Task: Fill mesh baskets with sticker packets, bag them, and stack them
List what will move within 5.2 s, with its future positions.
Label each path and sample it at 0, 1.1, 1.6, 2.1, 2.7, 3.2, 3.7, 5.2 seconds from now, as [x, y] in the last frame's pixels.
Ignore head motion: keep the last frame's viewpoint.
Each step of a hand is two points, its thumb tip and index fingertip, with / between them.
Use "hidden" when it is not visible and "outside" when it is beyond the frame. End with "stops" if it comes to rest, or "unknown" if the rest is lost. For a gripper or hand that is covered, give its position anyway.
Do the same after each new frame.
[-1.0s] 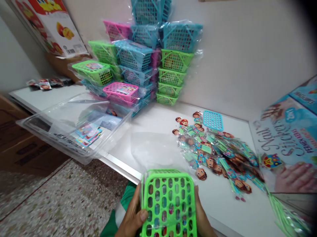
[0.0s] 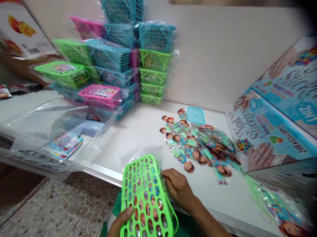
green mesh basket: [145, 199] [150, 191] [149, 177] [150, 172] [146, 170] [138, 156] [140, 151] [141, 151]
clear plastic bag: [143, 168] [144, 169] [143, 159] [144, 158] [143, 162] [141, 160] [143, 155] [120, 149]
right hand: [168, 180]/[161, 176] [173, 216]/[168, 184] [161, 206]/[158, 183] [162, 194]/[156, 181] [163, 167]/[157, 163] [161, 178]/[158, 175] [158, 164]/[154, 152] [80, 134]/[77, 132]

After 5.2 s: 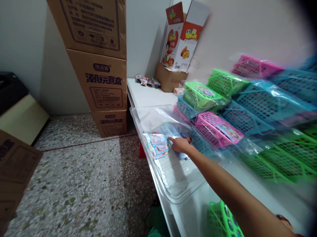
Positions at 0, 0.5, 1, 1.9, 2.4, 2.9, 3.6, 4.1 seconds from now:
green mesh basket: [224, 221] [224, 221] [224, 221] [224, 221] [224, 221] [224, 221] [224, 221] outside
clear plastic bag: [222, 220] [222, 220] outside outside outside outside outside outside
pink cartoon label card: hidden [157, 145] [181, 149] outside outside outside outside outside
right hand: [174, 144]/[170, 138] [162, 145]/[162, 145] [190, 150]/[184, 146] outside unknown

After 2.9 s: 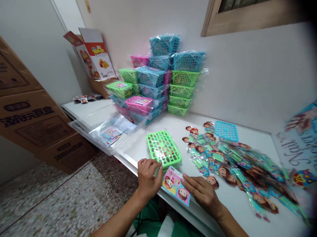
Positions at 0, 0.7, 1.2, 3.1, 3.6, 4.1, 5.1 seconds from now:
green mesh basket: [163, 149] [163, 149] [163, 148] [170, 125] [174, 112] stops
clear plastic bag: [164, 153] [164, 151] [164, 151] [171, 127] [175, 114] stops
pink cartoon label card: [177, 186] [170, 169] [164, 156] [172, 125] [177, 113] stops
bagged green mesh basket: [120, 90] [120, 90] [120, 90] [120, 90] [120, 90] [120, 90] [117, 71]
left hand: [161, 167]/[163, 166] [162, 171]/[165, 167] [162, 172]/[167, 169] [165, 123]/[163, 124] [177, 114]/[172, 118] [109, 81]/[102, 81] [109, 67]/[101, 68]
right hand: [191, 187]/[182, 180] [184, 173]/[174, 166] [174, 167]/[174, 165] unknown

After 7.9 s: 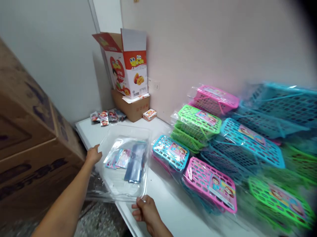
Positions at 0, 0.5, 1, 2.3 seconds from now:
clear plastic bin with bags and cards: [120, 163] [113, 142] stops
bagged pink mesh basket: [211, 185] [211, 185] [211, 185] [181, 201]
left hand: [101, 151]/[99, 144] [136, 127]/[137, 126] [189, 181]/[184, 182] [161, 184]/[161, 188]
right hand: [135, 193]/[138, 200] [138, 172]/[136, 180] [246, 203]/[246, 207] unknown

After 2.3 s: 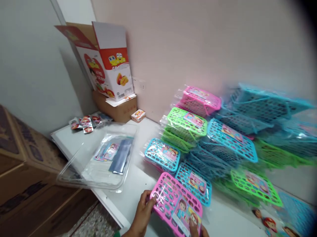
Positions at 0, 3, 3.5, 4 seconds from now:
bagged pink mesh basket: [176, 205] [151, 121] stops
bagged blue mesh basket: [162, 155] [160, 193] [153, 205] [153, 205]
bagged pink mesh basket: [157, 165] [157, 165] [157, 165] [160, 160]
left hand: [156, 195]/[156, 198] [144, 178]/[147, 169] [145, 167]/[144, 161] [153, 148]/[153, 151]

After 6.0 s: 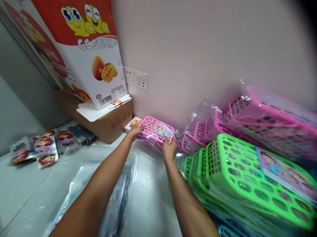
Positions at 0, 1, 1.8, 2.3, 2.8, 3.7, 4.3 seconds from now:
clear plastic bin with bags and cards: [82, 197] [82, 197] [82, 197] [82, 197] [82, 197] outside [13, 162]
bagged blue mesh basket: outside outside outside outside outside outside [145, 183]
bagged blue mesh basket: outside outside outside outside outside outside [141, 205]
left hand: [145, 124]/[145, 126] outside outside outside outside [38, 160]/[26, 157] [48, 166]/[14, 156]
right hand: [169, 138]/[174, 134] outside outside outside outside outside [160, 192]/[155, 185]

